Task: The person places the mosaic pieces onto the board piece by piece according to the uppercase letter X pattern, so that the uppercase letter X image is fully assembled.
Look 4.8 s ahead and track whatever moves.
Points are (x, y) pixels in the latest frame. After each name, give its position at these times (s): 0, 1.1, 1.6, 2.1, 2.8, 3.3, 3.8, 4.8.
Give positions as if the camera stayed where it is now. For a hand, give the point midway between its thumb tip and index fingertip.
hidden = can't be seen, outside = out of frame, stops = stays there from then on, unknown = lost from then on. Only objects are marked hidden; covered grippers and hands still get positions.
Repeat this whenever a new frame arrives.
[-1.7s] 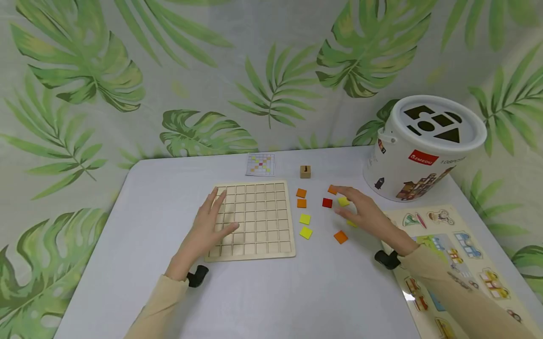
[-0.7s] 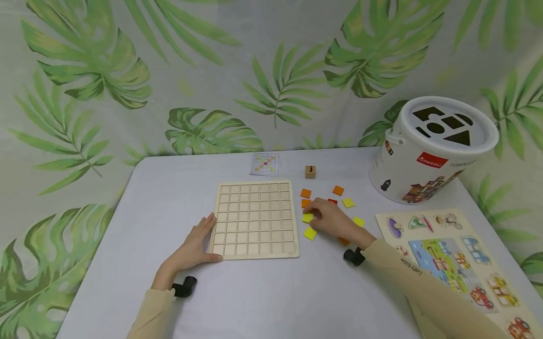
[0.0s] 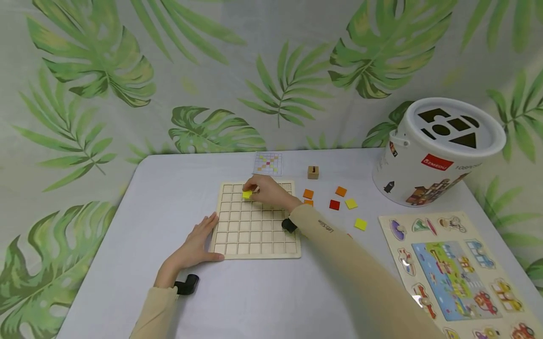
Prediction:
orange square tile: (309, 202) (309, 202) (309, 202) (308, 204) (281, 194) stops
yellow square tile: (312, 234) (312, 234) (312, 234) (312, 234) (312, 234) (312, 234) (312, 234) (304, 223)
right hand: (251, 194) (256, 189) (312, 199) (312, 206) (284, 194) (281, 196) (308, 211) (307, 223)

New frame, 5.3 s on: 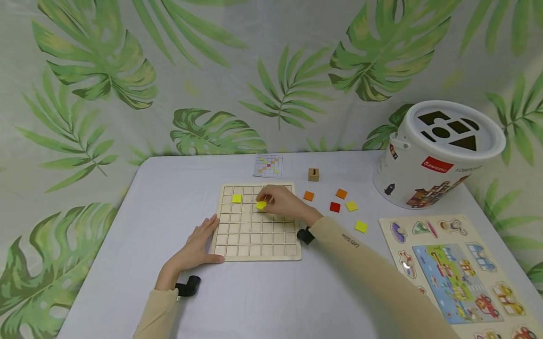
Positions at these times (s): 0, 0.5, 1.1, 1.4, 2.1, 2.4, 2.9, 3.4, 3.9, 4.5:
yellow square tile: (261, 204) (246, 208) stops
orange square tile: (309, 196) (309, 196) (309, 196) (309, 196) (300, 196) (275, 202) (266, 206) stops
right hand: (264, 205) (251, 207) (279, 194) (312, 191) (302, 196) (279, 202) (270, 207) (282, 201) (338, 201) (335, 207)

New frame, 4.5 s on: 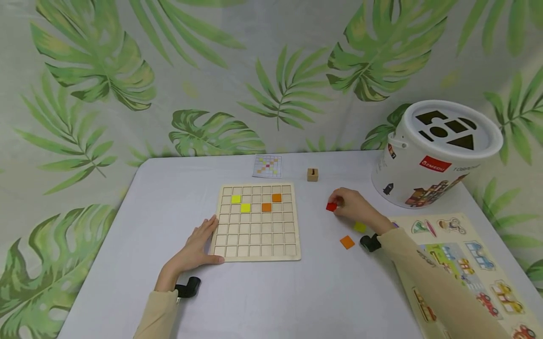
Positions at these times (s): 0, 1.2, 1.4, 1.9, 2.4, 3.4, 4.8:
red square tile: (332, 206) (256, 217) stops
orange square tile: (340, 193) (340, 193) (340, 193) (340, 193) (341, 194) (259, 216) (244, 228)
right hand: (334, 207) (262, 217) (268, 213) (329, 195) (345, 194) (263, 216) (351, 202)

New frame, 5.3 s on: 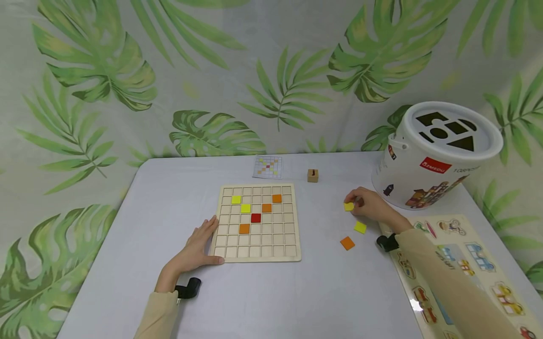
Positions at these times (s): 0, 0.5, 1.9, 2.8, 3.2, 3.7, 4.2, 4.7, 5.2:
yellow square tile: (349, 206) (313, 210) (267, 227) stops
orange square tile: (347, 243) (347, 243) (347, 243) (345, 243) (317, 236) (256, 236) (234, 239) stops
right hand: (351, 207) (316, 210) (312, 217) (347, 242) (318, 236) (258, 237) (237, 239) (246, 234) (325, 220)

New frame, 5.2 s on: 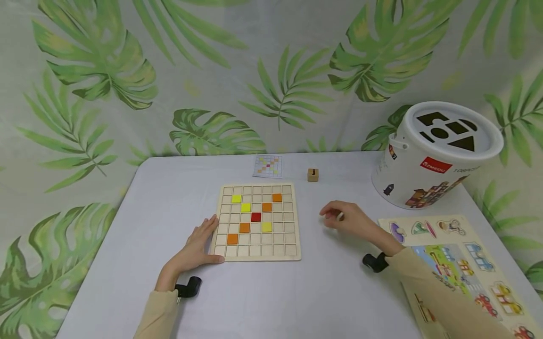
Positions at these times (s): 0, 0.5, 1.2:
right hand: (326, 219) (362, 226) unknown

